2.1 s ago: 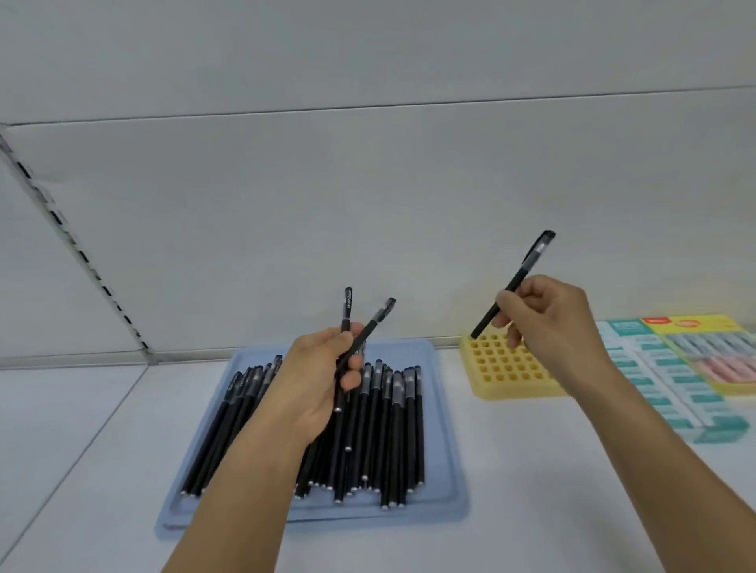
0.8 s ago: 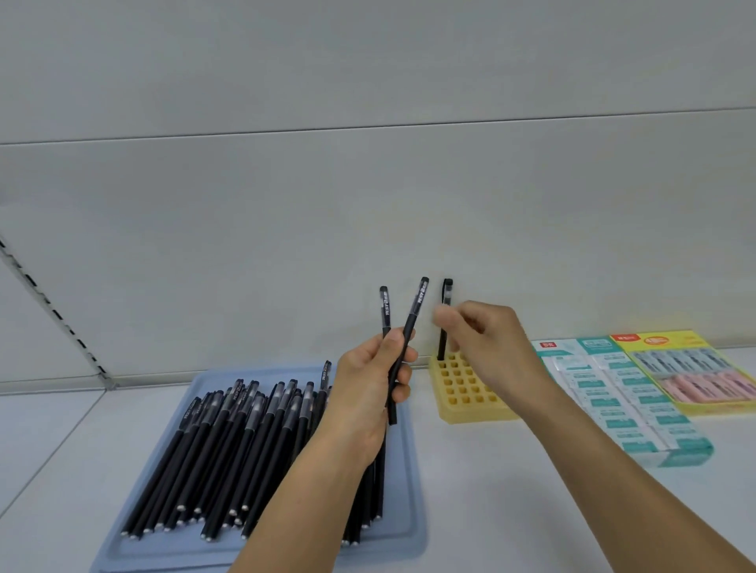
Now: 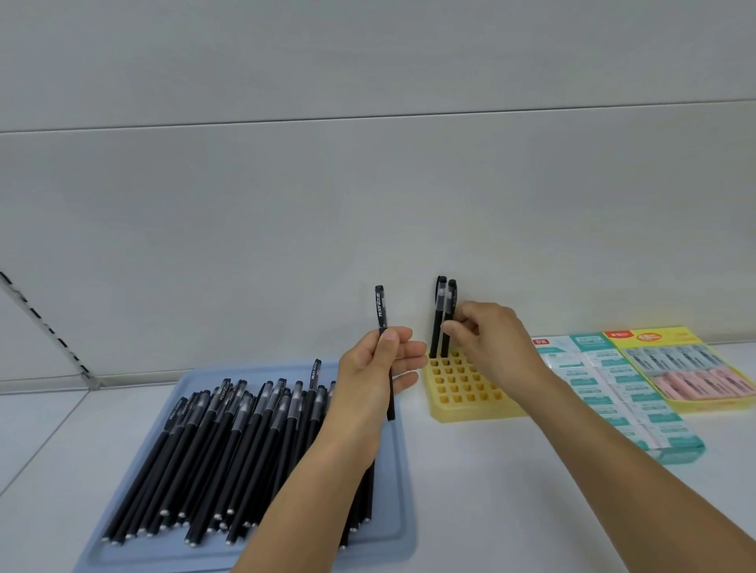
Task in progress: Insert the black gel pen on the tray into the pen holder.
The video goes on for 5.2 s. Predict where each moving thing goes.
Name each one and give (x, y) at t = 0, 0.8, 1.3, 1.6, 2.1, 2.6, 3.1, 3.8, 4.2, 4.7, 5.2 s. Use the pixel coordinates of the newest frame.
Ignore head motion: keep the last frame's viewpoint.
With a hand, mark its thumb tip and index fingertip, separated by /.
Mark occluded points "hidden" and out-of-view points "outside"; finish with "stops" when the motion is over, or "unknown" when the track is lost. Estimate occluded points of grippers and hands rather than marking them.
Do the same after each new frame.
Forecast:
black gel pen: (385, 352) (471, 314) (458, 322) stops
black gel pen: hidden hidden hidden hidden (364, 429) (505, 306) (478, 308) stops
black gel pen: hidden hidden hidden hidden (251, 396) (387, 341) (422, 347) (491, 328) (501, 313) (488, 311) (488, 311)
black gel pen: hidden hidden hidden hidden (245, 401) (371, 341) (409, 347) (441, 365) (428, 375) (479, 364) (519, 311)
left hand: (391, 332)/(414, 334) (419, 323)/(449, 279) (309, 400)/(275, 382) (310, 440)/(261, 412) (255, 397)/(269, 402) (383, 339)/(396, 328) (421, 342)/(431, 332) (454, 356)/(469, 352) (440, 362)/(454, 360) (489, 358)/(509, 351) (464, 394)/(469, 376)
right hand: (443, 317)/(457, 330) (479, 289)/(479, 301) (372, 381)/(418, 412) (319, 448)/(372, 448) (360, 400)/(374, 432) (500, 304)/(498, 325) (472, 307)/(476, 323) (490, 298)/(496, 327) (500, 296)/(502, 312) (469, 331)/(480, 348) (520, 294)/(521, 306)

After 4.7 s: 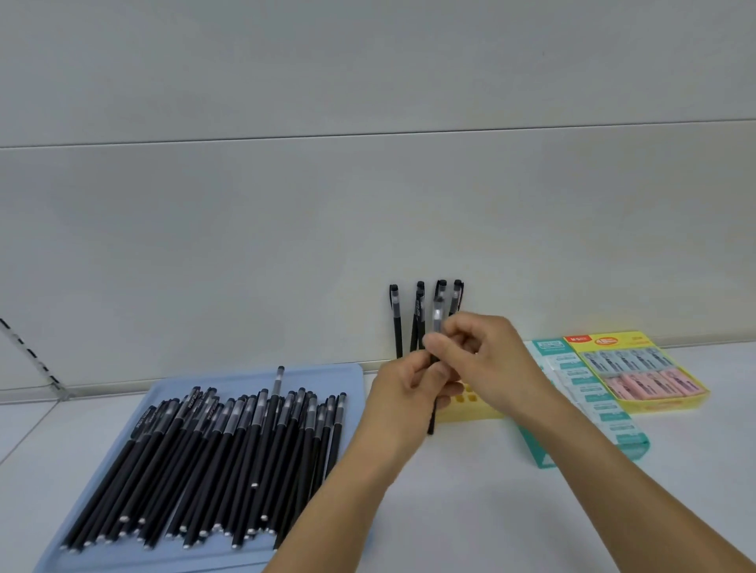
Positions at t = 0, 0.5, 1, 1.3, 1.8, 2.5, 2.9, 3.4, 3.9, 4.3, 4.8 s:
black gel pen: (435, 366) (477, 316) (461, 318) (461, 318) (461, 318) (461, 318) (461, 318) (461, 318) (461, 318) (461, 318) hidden
black gel pen: hidden hidden hidden hidden (286, 457) (467, 322) (487, 316) (474, 315) (474, 315) (474, 315) hidden
black gel pen: hidden hidden hidden hidden (199, 452) (296, 367) (382, 376) (415, 383) (504, 318) (486, 323) (479, 314)
black gel pen: hidden hidden hidden hidden hidden (293, 366) (376, 379) (406, 383) (403, 387) (394, 391) (420, 343)
black gel pen: hidden hidden hidden hidden hidden (281, 369) (362, 388) (389, 392) (384, 399) (374, 403) (350, 410)
black gel pen: hidden hidden hidden hidden hidden (288, 378) (372, 398) (400, 402) (398, 407) (388, 410) (363, 416)
left hand: (444, 361)/(464, 354) (427, 398)/(433, 380) (381, 413)/(367, 366) (267, 431)/(224, 405) (233, 421)/(213, 439) (294, 339)/(310, 341) (376, 358)/(388, 352) (410, 359)/(425, 362) (398, 361)/(416, 361) (387, 363)/(406, 365) (365, 369)/(387, 371)
right hand: (426, 335)/(436, 351) (478, 301)/(480, 312) (445, 322)/(458, 324) (278, 440)/(338, 454) (301, 430)/(330, 440) (462, 319)/(454, 333) (482, 314)/(477, 325) (428, 321)/(433, 342) (515, 288)/(514, 303) (485, 299)/(496, 312) (417, 298)/(425, 328)

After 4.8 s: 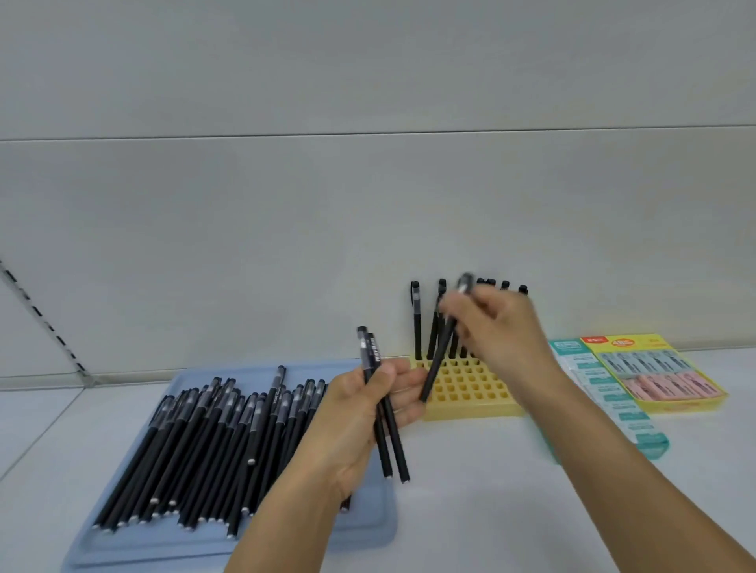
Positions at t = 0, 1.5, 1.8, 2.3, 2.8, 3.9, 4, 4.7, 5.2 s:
black gel pen: (445, 338) (418, 326) (418, 326) (418, 326) (418, 326) (418, 326) (418, 326) (418, 326) hidden
black gel pen: (374, 402) (410, 395) (456, 320) (442, 329) (429, 327) (429, 327) (429, 327) (429, 327) hidden
black gel pen: (389, 408) (386, 407) (348, 401) (372, 395) (472, 330) (452, 331) stops
black gel pen: hidden hidden hidden hidden hidden (350, 458) (350, 458) (354, 415) (486, 326)
black gel pen: hidden hidden hidden hidden hidden hidden hidden (240, 367) (324, 349)
black gel pen: hidden hidden hidden hidden hidden hidden hidden (245, 412) (335, 394)
left hand: (392, 362)/(412, 365) (406, 373)/(431, 386) (363, 362)/(382, 379) (371, 369)/(394, 375) (442, 395)/(433, 368) (294, 427)/(246, 418) (284, 430)/(249, 431) (249, 379)/(272, 377) (337, 368)/(361, 361)
right hand: (444, 294)/(452, 323) (402, 327)/(415, 352) (465, 287)/(470, 305) (444, 297)/(454, 320) (478, 302)/(477, 322) (309, 423)/(362, 442) (298, 436)/(353, 441) (353, 390)/(365, 421) (485, 321)/(489, 340)

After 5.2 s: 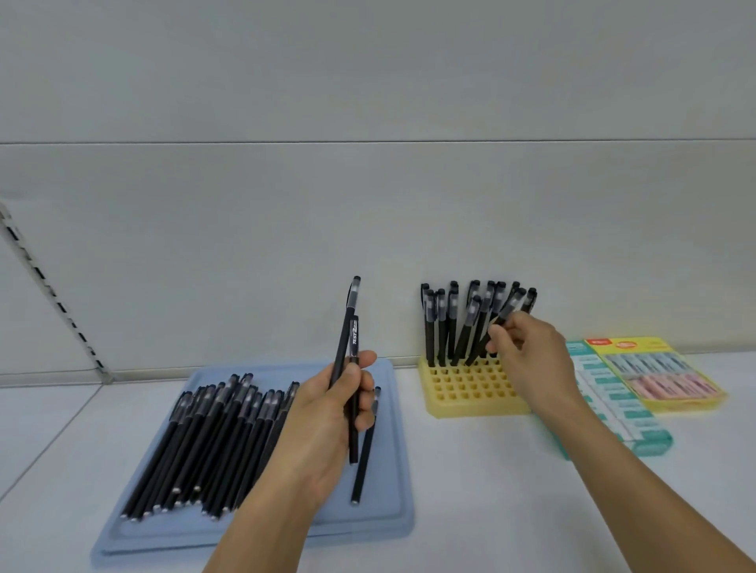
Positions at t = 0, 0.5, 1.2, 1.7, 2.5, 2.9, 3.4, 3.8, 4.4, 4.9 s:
black gel pen: (495, 327) (466, 328) hidden hidden hidden hidden hidden hidden hidden hidden
black gel pen: (343, 346) (377, 339) (542, 286) (491, 330) hidden hidden hidden hidden hidden hidden
black gel pen: (353, 390) (383, 392) (433, 394) (447, 408) (534, 322) (500, 331) hidden hidden hidden hidden
black gel pen: hidden hidden hidden hidden hidden hidden hidden hidden (481, 346) (516, 327)
black gel pen: hidden hidden hidden hidden hidden hidden hidden hidden (334, 373) (398, 374)
black gel pen: hidden hidden hidden hidden hidden hidden hidden hidden (321, 386) (385, 389)
left hand: (355, 365)/(378, 358) (389, 372)/(411, 364) (443, 390)/(457, 404) (453, 399)/(451, 407) (465, 414)/(457, 378) (461, 417)/(458, 381) (336, 416)/(285, 379) (315, 421)/(284, 418) (322, 347)/(335, 345) (383, 352)/(391, 344)
right hand: (494, 322)/(499, 340) (466, 323)/(466, 330) (538, 274)/(530, 291) (484, 324)/(485, 335) (538, 297)/(536, 315) (492, 311)/(502, 329) (429, 369)/(446, 394) (343, 429)/(379, 428) (475, 353)/(480, 364) (513, 328)/(514, 335)

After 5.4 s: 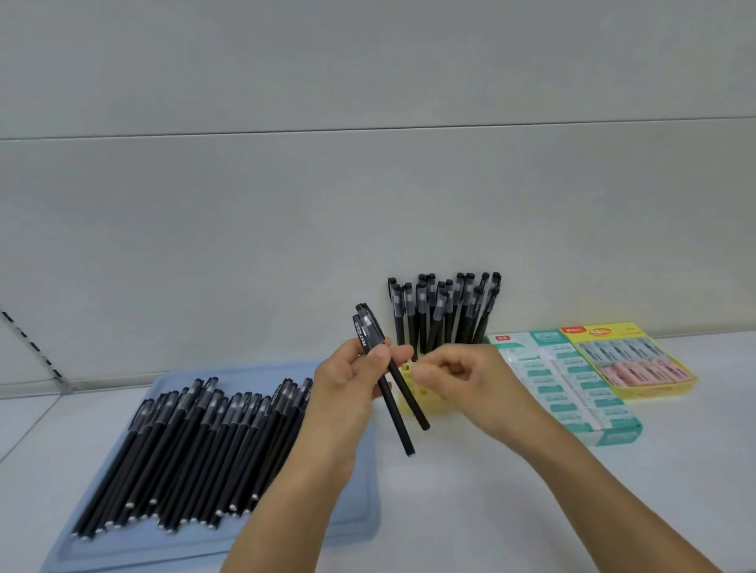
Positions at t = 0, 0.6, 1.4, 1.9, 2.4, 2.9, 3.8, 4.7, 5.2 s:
black gel pen: (393, 367) (503, 316) (494, 310) hidden hidden hidden hidden hidden hidden
black gel pen: (384, 385) (393, 416) (447, 324) (409, 337) hidden hidden hidden hidden hidden
black gel pen: (324, 442) (324, 442) (324, 442) (324, 442) (324, 442) (332, 429) (424, 329) hidden hidden
black gel pen: hidden hidden hidden hidden hidden (238, 417) (307, 375) (454, 319) (435, 329)
black gel pen: hidden hidden hidden hidden hidden (233, 423) (324, 391) (376, 387) (375, 386)
black gel pen: hidden hidden hidden hidden hidden (229, 427) (303, 394) (365, 405) (367, 405)
left hand: (383, 346)/(394, 344) (409, 375)/(421, 388) (417, 397)/(409, 364) (417, 427)/(414, 386) (305, 428)/(260, 416) (260, 402)/(244, 428) (315, 359)/(338, 359) (387, 378)/(410, 382) (387, 373)/(410, 378)
right hand: (409, 369)/(413, 380) (493, 325)/(495, 333) (427, 331)/(424, 340) (397, 343)/(412, 360) (353, 385)/(368, 397) (335, 414)/(354, 422) (422, 321)/(428, 333) (469, 284)/(470, 302) (435, 301)/(456, 305)

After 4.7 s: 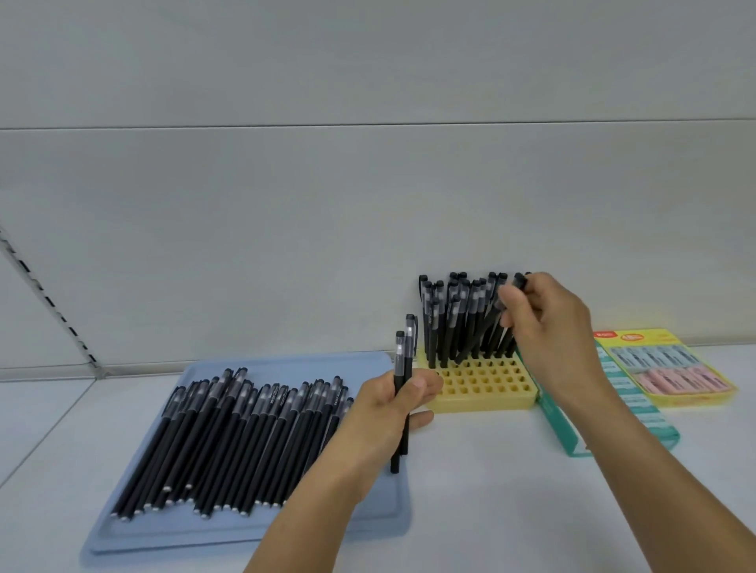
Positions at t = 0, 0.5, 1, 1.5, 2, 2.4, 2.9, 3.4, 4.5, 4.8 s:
black gel pen: (490, 319) (468, 329) hidden hidden hidden hidden hidden hidden hidden hidden
black gel pen: (408, 384) (407, 383) (534, 311) (477, 331) hidden hidden hidden hidden hidden hidden
black gel pen: (397, 402) (399, 402) (400, 394) (400, 387) (486, 350) (503, 324) (490, 332) hidden hidden hidden
black gel pen: hidden hidden hidden hidden hidden hidden hidden (326, 463) (468, 367) (535, 318)
bunch of black gel pens: hidden hidden hidden hidden hidden hidden hidden hidden (312, 376) (365, 385)
left hand: (419, 376)/(442, 380) (419, 370)/(443, 376) (417, 369)/(436, 382) (401, 365)/(426, 365) (460, 375)/(473, 369) (439, 395)/(444, 378) (444, 397)/(442, 380) (284, 412)/(251, 379) (316, 347)/(333, 366) (371, 350)/(388, 362)
right hand: (506, 283)/(506, 302) (470, 300)/(490, 305) (536, 284)/(530, 309) (473, 316)/(483, 335) (490, 314)/(497, 346) (506, 298)/(513, 320) (485, 310)/(498, 330) (322, 427)/(381, 446) (466, 360)/(476, 377) (528, 315)/(536, 329)

